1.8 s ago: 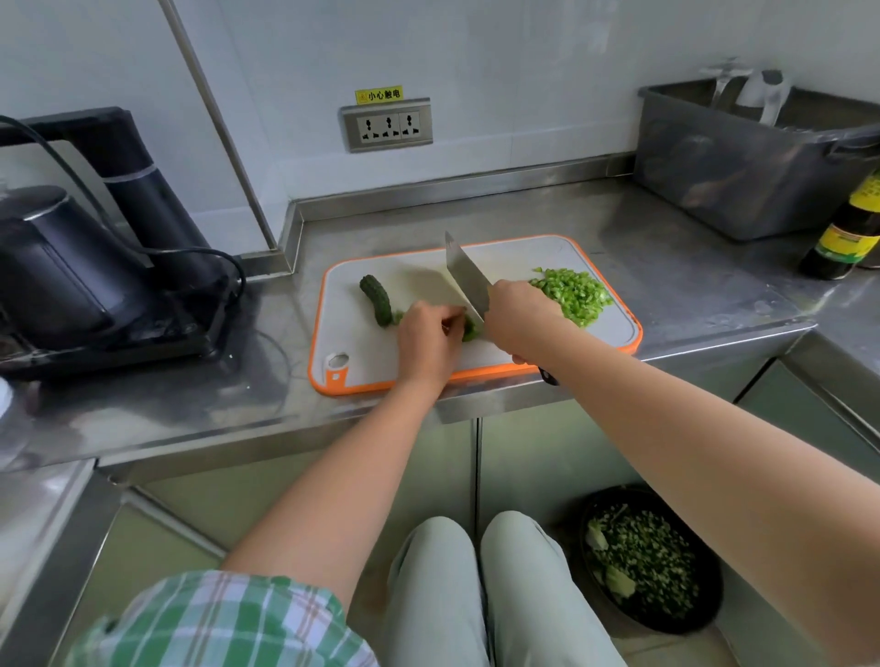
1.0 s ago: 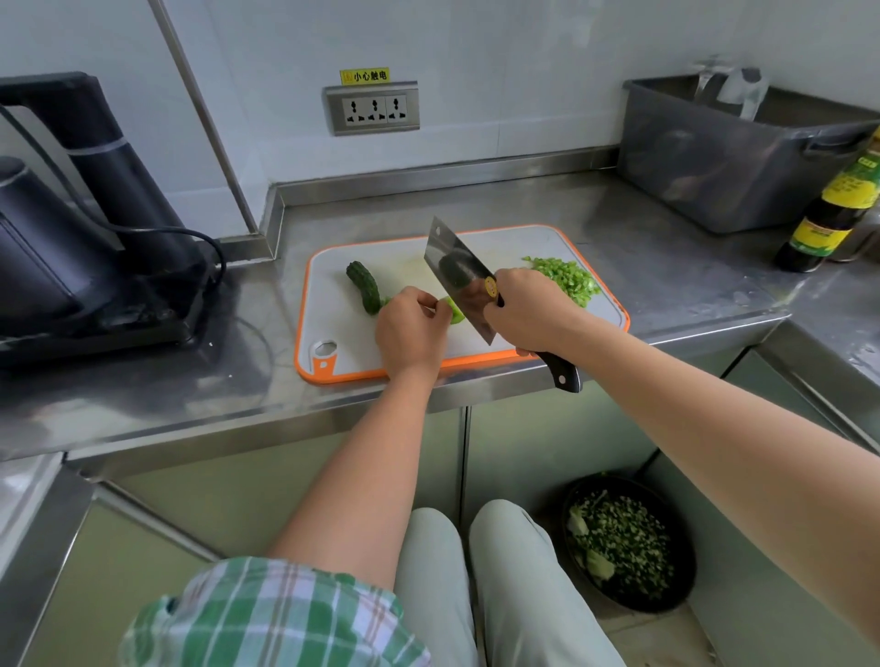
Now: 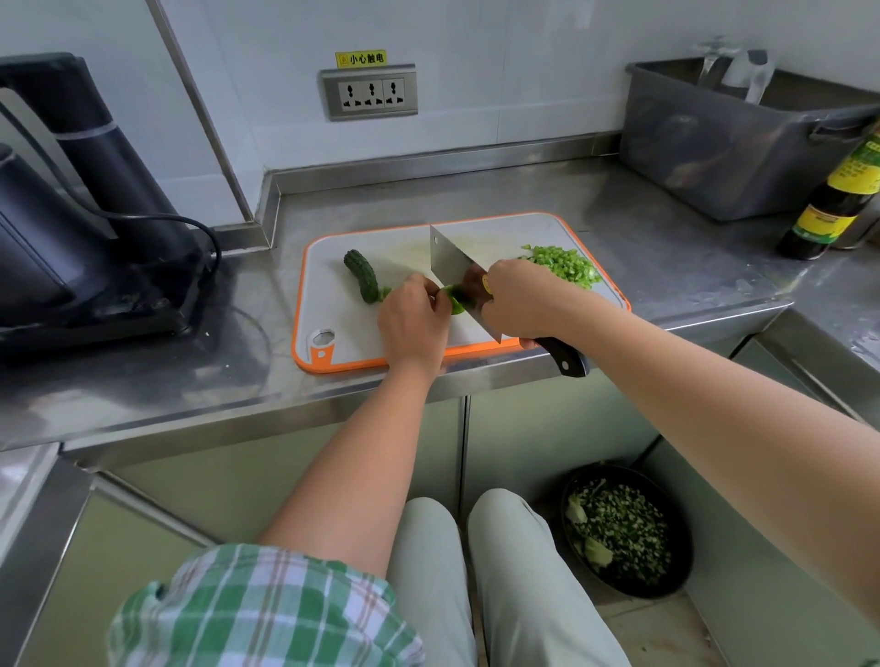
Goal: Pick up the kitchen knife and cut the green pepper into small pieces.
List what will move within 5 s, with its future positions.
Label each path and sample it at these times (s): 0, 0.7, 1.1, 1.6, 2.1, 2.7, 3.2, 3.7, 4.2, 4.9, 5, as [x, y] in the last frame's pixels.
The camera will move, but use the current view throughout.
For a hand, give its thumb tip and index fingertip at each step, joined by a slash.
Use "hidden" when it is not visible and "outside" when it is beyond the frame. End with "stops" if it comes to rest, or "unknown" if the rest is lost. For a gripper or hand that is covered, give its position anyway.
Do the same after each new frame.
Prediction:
cleaver with black handle: [465, 281] [466, 253] [459, 272] [455, 279] [459, 267] [457, 272] [450, 277] [442, 275] [456, 262] [516, 241] [521, 236]
bunch of green pepper strips: [452, 301] [453, 300] [450, 302] [450, 304] [448, 306] [449, 306] [446, 308] [446, 311] [445, 306] [482, 305] [482, 305]
left hand: [437, 288]/[432, 293] [438, 287]/[433, 292] [438, 286]/[433, 293] [436, 290]/[432, 295] [439, 289]/[437, 297] [437, 291]/[439, 297] [437, 292]/[438, 298] [438, 293]/[438, 299] [431, 296]/[436, 299] [442, 292]/[450, 270] [458, 296]/[473, 273]
right hand: [506, 299]/[505, 305] [502, 277]/[505, 286] [499, 294]/[499, 300] [489, 302]/[495, 311] [491, 295]/[494, 302] [499, 300]/[500, 306] [490, 305]/[492, 310] [475, 305]/[478, 312] [487, 293]/[490, 301] [539, 279]/[540, 283] [541, 276]/[543, 278]

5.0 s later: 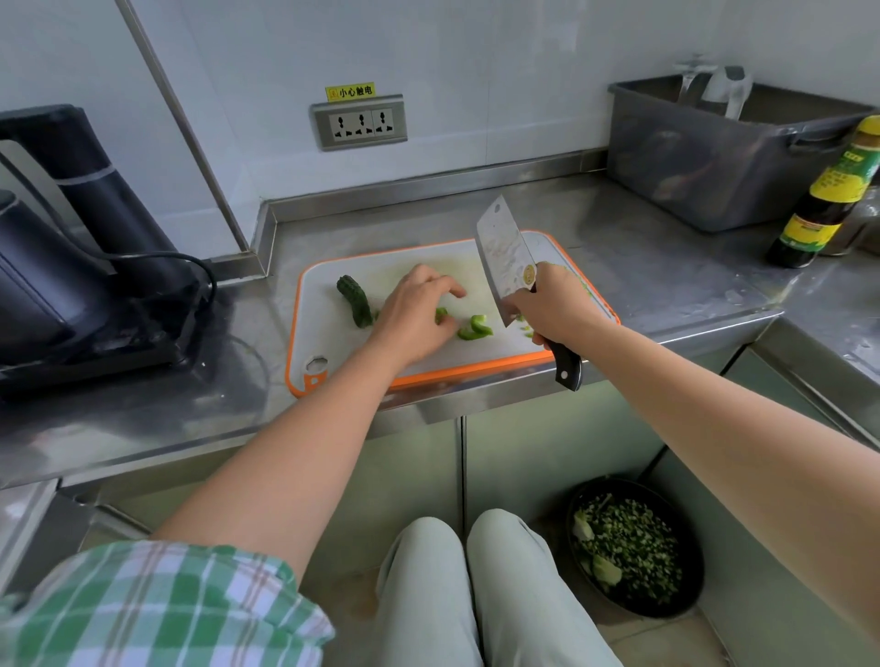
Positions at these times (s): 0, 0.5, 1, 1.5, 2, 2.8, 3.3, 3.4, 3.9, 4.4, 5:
cleaver with black handle: [506, 259] [512, 255] [506, 252] [489, 268] [490, 274] [486, 280] [491, 273] [491, 273] [485, 284] [485, 270] [480, 289]
bunch of green pepper strips: [473, 326] [476, 325] [435, 308] [436, 315] [460, 319] [462, 321] [458, 319] [456, 320] [464, 319] stops
left hand: [448, 318]/[462, 295] [472, 323]/[477, 313] [427, 275]/[417, 268] [453, 318]/[419, 311] [457, 322]/[460, 310] [449, 307]/[444, 315] [431, 313]/[430, 311] [441, 321]/[436, 312] [461, 297]/[460, 301] [465, 323]/[462, 305] [469, 319]/[467, 315]
right hand: [528, 296]/[530, 298] [528, 295]/[528, 303] [526, 287]/[527, 294] [514, 303]/[513, 307] [517, 299]/[519, 309] [512, 304]/[519, 316] [516, 304]/[518, 307] [514, 303]/[517, 308] [514, 307]/[514, 314] [514, 293]/[523, 305] [522, 304]/[524, 311]

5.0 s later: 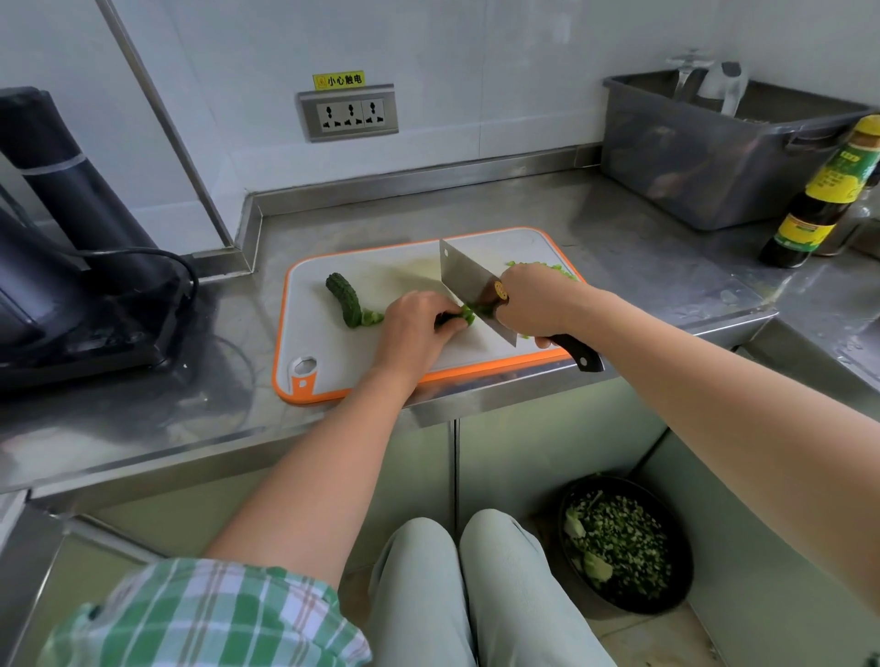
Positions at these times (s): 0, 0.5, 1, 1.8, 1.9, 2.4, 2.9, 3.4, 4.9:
cleaver with black handle: [476, 289] [472, 271] [459, 281] [462, 288] [459, 283] [468, 281] [460, 280] [467, 287] [461, 278]
left hand: [464, 319]/[462, 315] [462, 319]/[460, 314] [460, 322]/[461, 317] [461, 323]/[460, 317] [460, 323]/[461, 319] [455, 318]/[457, 315] [453, 321]/[455, 317] [448, 322]/[452, 320] [447, 324]/[454, 317]
right hand: [518, 304]/[521, 312] [515, 292]/[517, 299] [502, 308]/[500, 311] [503, 309]/[504, 315] [498, 309]/[500, 314] [513, 303]/[513, 310] [499, 311]/[499, 312] [509, 306]/[511, 309] [498, 306]/[501, 311]

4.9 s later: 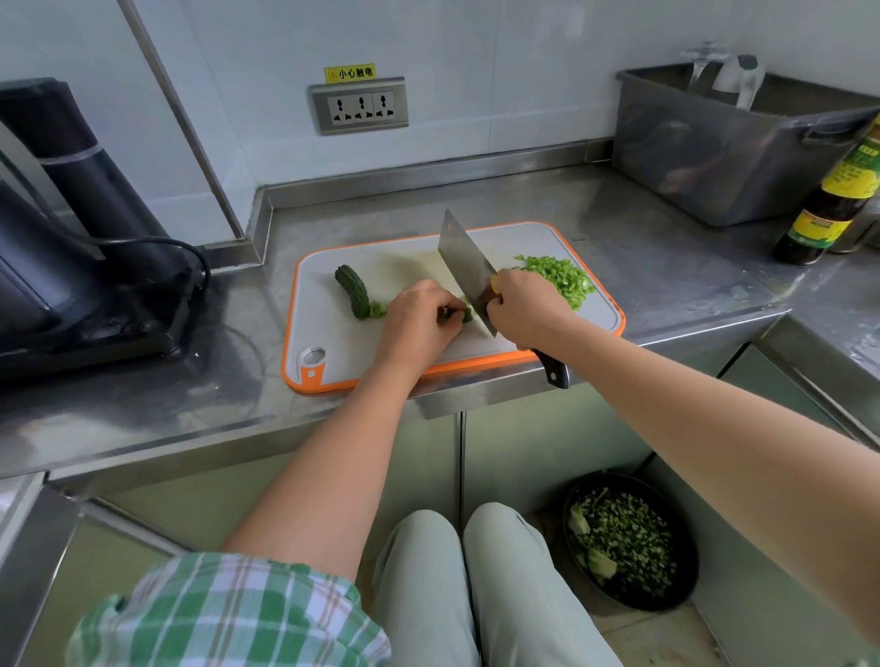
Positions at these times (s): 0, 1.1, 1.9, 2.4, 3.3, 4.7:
cleaver with black handle: [469, 271] [470, 273] [468, 272] [456, 279] [452, 279] [457, 284]

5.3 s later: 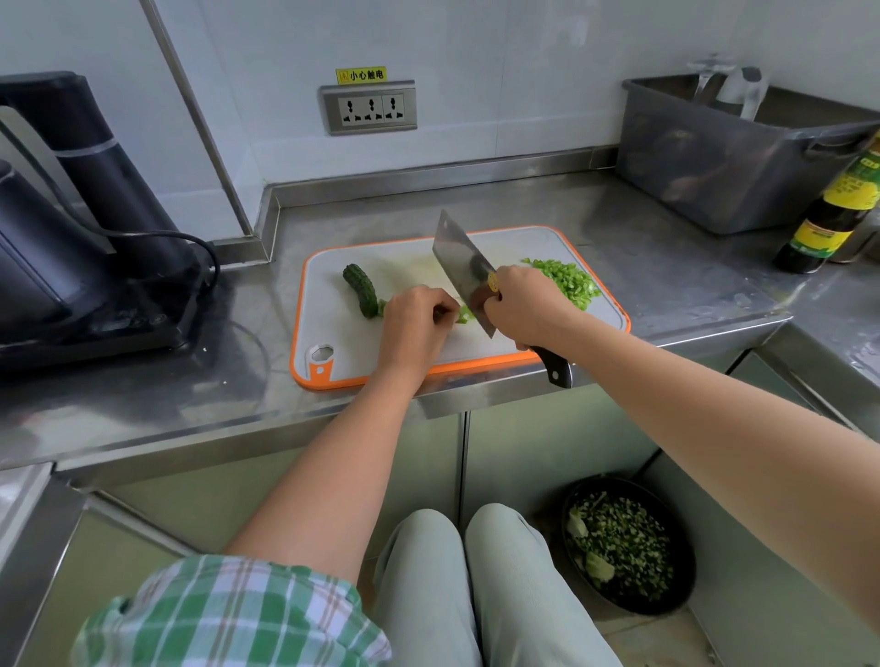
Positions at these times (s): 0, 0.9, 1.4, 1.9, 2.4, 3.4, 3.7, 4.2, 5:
cleaver with black handle: [465, 271] [464, 279] [451, 288] [456, 286] [478, 265] [514, 278] [516, 280] [488, 275] [469, 291]
small green pepper chunk: [381, 308] [381, 308] [381, 308] [381, 308] [386, 308] [395, 307] [412, 306] [454, 320] [453, 316]
left hand: [448, 314]/[457, 313] [441, 313]/[452, 313] [442, 315]/[451, 315] [440, 314]/[438, 300] [445, 319]/[444, 304] [384, 307]/[383, 298] [402, 300]/[406, 303] [451, 327]/[448, 312] [457, 319]/[452, 316]
right hand: [504, 297]/[506, 304] [505, 303]/[508, 309] [490, 312]/[491, 318] [496, 310]/[498, 318] [508, 297]/[507, 305] [538, 304]/[536, 315] [544, 308]/[544, 314] [516, 306]/[522, 316] [507, 310]/[514, 317]

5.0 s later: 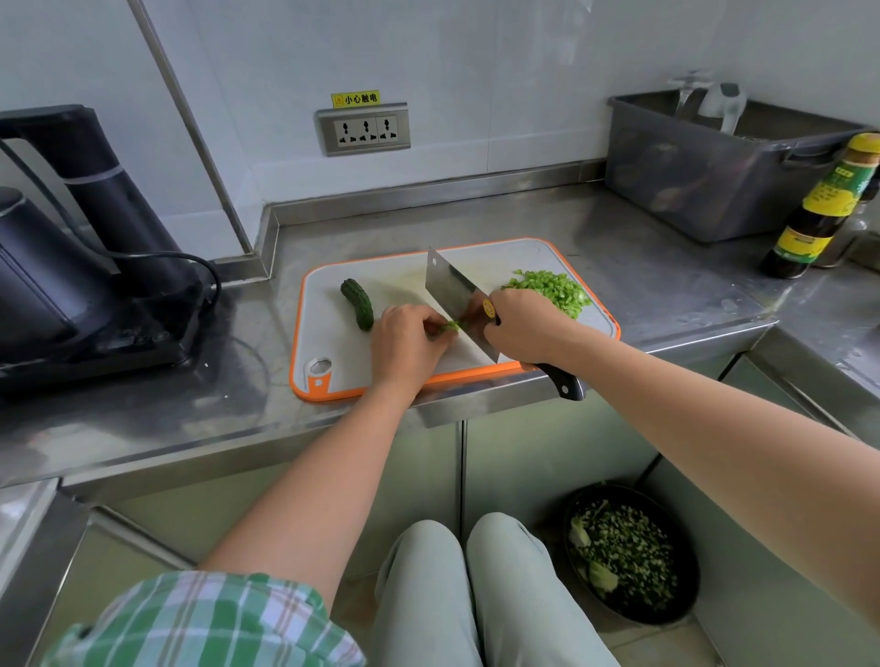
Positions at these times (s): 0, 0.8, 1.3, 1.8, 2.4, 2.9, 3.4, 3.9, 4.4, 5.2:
cleaver with black handle: [462, 303] [467, 293] [460, 301] [458, 288] [448, 291] [452, 297] [467, 268] [488, 275] [469, 293] [459, 295]
left hand: [452, 330]/[447, 328] [447, 324]/[444, 314] [445, 324]/[445, 323] [437, 328]/[443, 319] [433, 329]/[438, 339] [438, 329]/[444, 332] [441, 325]/[441, 328] [446, 321]/[464, 308] [453, 318]/[451, 317] [447, 321]/[448, 323]
right hand: [499, 320]/[506, 326] [504, 314]/[502, 317] [500, 315]/[501, 321] [497, 315]/[495, 319] [485, 322]/[484, 323] [492, 322]/[491, 330] [496, 299]/[499, 304] [515, 300]/[525, 312] [505, 311]/[507, 321] [498, 316]/[499, 322]

